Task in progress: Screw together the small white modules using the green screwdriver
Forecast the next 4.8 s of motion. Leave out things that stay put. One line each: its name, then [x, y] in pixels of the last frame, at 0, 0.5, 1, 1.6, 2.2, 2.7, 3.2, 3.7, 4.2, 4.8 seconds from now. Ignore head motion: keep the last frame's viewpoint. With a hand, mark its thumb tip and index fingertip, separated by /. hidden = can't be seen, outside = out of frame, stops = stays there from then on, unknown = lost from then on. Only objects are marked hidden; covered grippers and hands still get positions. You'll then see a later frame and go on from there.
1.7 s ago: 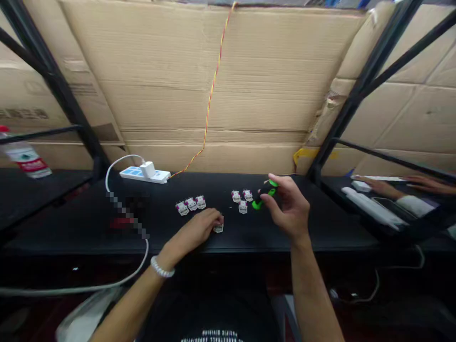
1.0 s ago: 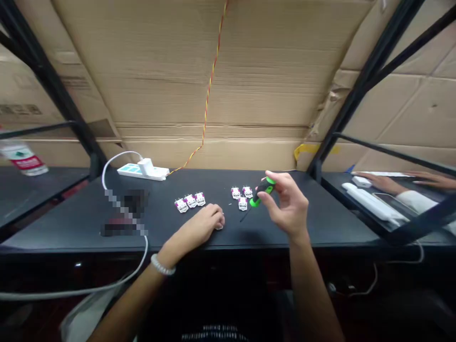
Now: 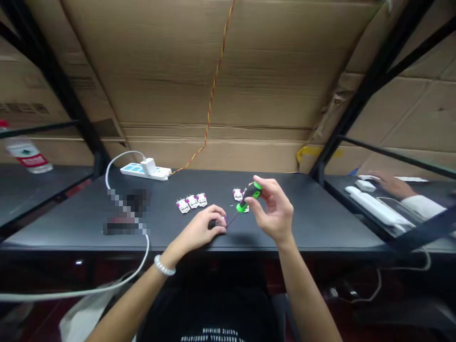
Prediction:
green and black screwdriver: [244, 202] [241, 203] [238, 204] [238, 204] [237, 204] [236, 203] [233, 203] [224, 203] stops
right hand: [246, 199]/[252, 178] [243, 201]/[248, 180] [241, 202]/[245, 182] [242, 202]/[246, 181] [242, 202]/[247, 180] [241, 201]/[244, 180] [237, 201]/[238, 179] [222, 198]/[219, 180] [222, 194]/[222, 178] [219, 197]/[216, 178]

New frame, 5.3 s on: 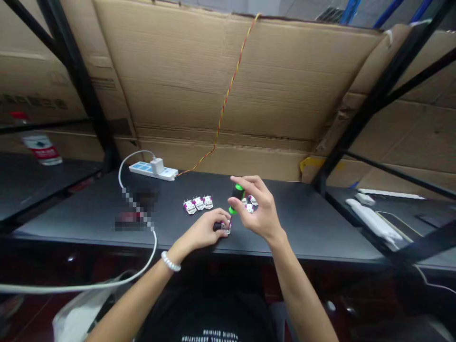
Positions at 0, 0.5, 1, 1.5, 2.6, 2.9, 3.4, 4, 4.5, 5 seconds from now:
green and black screwdriver: [234, 204] [236, 203] [235, 206] [237, 205] [239, 206] [238, 205] [240, 206] [240, 206] [240, 207] [255, 204]
small white and purple module: [226, 226] [226, 226] [226, 226] [226, 226] [225, 227] [226, 227] [226, 227] [227, 228] [226, 226] [225, 215]
left hand: [228, 233]/[228, 233] [227, 233]/[228, 233] [227, 233]/[227, 233] [228, 233]/[228, 233] [227, 233]/[228, 233] [228, 233]/[228, 233] [228, 234]/[228, 233] [227, 234]/[228, 232] [226, 234]/[228, 233] [223, 219]/[227, 218]
right hand: [231, 198]/[230, 180] [238, 195]/[233, 174] [233, 199]/[228, 185] [231, 196]/[230, 180] [233, 199]/[235, 182] [235, 199]/[231, 183] [234, 199]/[236, 185] [245, 199]/[237, 177] [241, 201]/[235, 184] [259, 201]/[259, 186]

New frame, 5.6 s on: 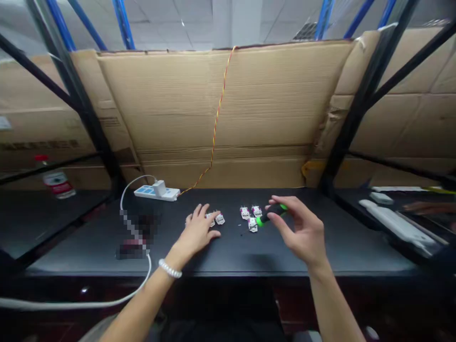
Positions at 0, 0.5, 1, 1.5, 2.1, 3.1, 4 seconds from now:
green and black screwdriver: [265, 218] [269, 216] [285, 212] [288, 212] [285, 213] [288, 214] [289, 216]
small white and purple module: [219, 219] [221, 214] [216, 208] stops
small white and purple module: [253, 225] [253, 225] [253, 225] [244, 238] [234, 244] hidden [230, 235]
left hand: [217, 231]/[220, 213] [223, 234]/[222, 215] [243, 233]/[250, 219] [240, 258]/[250, 243] [232, 249]/[238, 244] unknown
right hand: [269, 213]/[269, 198] [272, 213]/[273, 198] [291, 208]/[294, 193] [295, 207]/[298, 192] [290, 208]/[293, 193] [293, 209]/[296, 194] [294, 210]/[298, 194]

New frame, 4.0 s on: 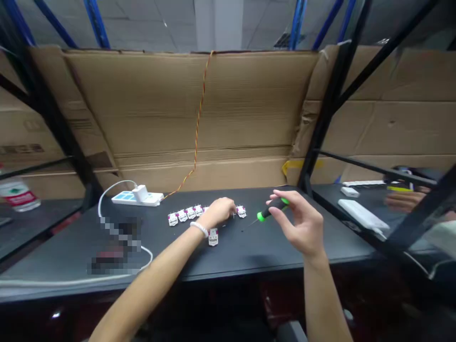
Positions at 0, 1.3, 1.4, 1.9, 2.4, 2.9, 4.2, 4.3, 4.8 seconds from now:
green and black screwdriver: [265, 214] [263, 213] [263, 213] [246, 227] [231, 231] [228, 233] [223, 238] stops
left hand: [228, 212]/[235, 215] [219, 208]/[226, 208] [219, 207]/[225, 207] [219, 225]/[223, 227] [215, 233]/[214, 233] [213, 235]/[211, 232] [206, 230]/[206, 230] [206, 231]/[205, 232] [202, 232]/[203, 233]
right hand: [270, 207]/[272, 192] [267, 208]/[268, 193] [267, 206]/[267, 191] [235, 226]/[229, 221] [219, 233]/[216, 235] [219, 229]/[216, 233] [214, 233]/[211, 237] stops

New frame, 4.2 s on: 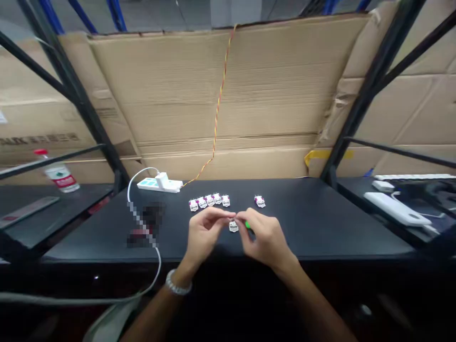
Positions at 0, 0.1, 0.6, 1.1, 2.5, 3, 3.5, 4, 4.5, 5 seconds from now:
green and black screwdriver: [248, 225] [249, 225] [249, 226] [248, 226] [261, 214] [263, 212] [263, 212] [270, 211] [263, 209] [256, 211]
small white and purple module: [234, 226] [234, 226] [234, 226] [234, 226] [234, 224] [234, 224] [235, 225] [235, 224] [243, 232] [243, 232]
left hand: [231, 216]/[230, 217] [231, 217]/[230, 218] [227, 218]/[228, 219] [229, 215]/[226, 214] [231, 225]/[234, 230] [231, 225]/[234, 230] [232, 226]/[234, 231] [231, 227]/[234, 231] [238, 237]/[242, 240] [239, 238]/[242, 241]
right hand: [240, 220]/[236, 223] [239, 221]/[235, 223] [239, 221]/[237, 224] [238, 219]/[236, 223] [252, 211]/[249, 215] [253, 211]/[250, 214] [253, 211]/[250, 215] [269, 209]/[265, 189] [261, 202]/[267, 182] [255, 206]/[259, 184]

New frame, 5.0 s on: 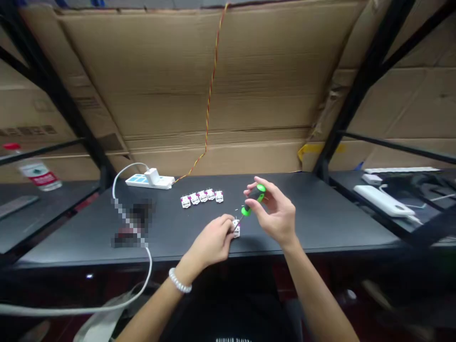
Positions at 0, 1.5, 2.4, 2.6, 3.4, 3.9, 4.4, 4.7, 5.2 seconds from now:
green and black screwdriver: [249, 206] [235, 205] [231, 207] [232, 207] stops
right hand: [247, 201]/[252, 179] [231, 202]/[227, 179] [227, 203]/[222, 185] [232, 200]/[223, 184] [237, 202]/[226, 182] [235, 205]/[226, 184] [238, 203]/[227, 182] stops

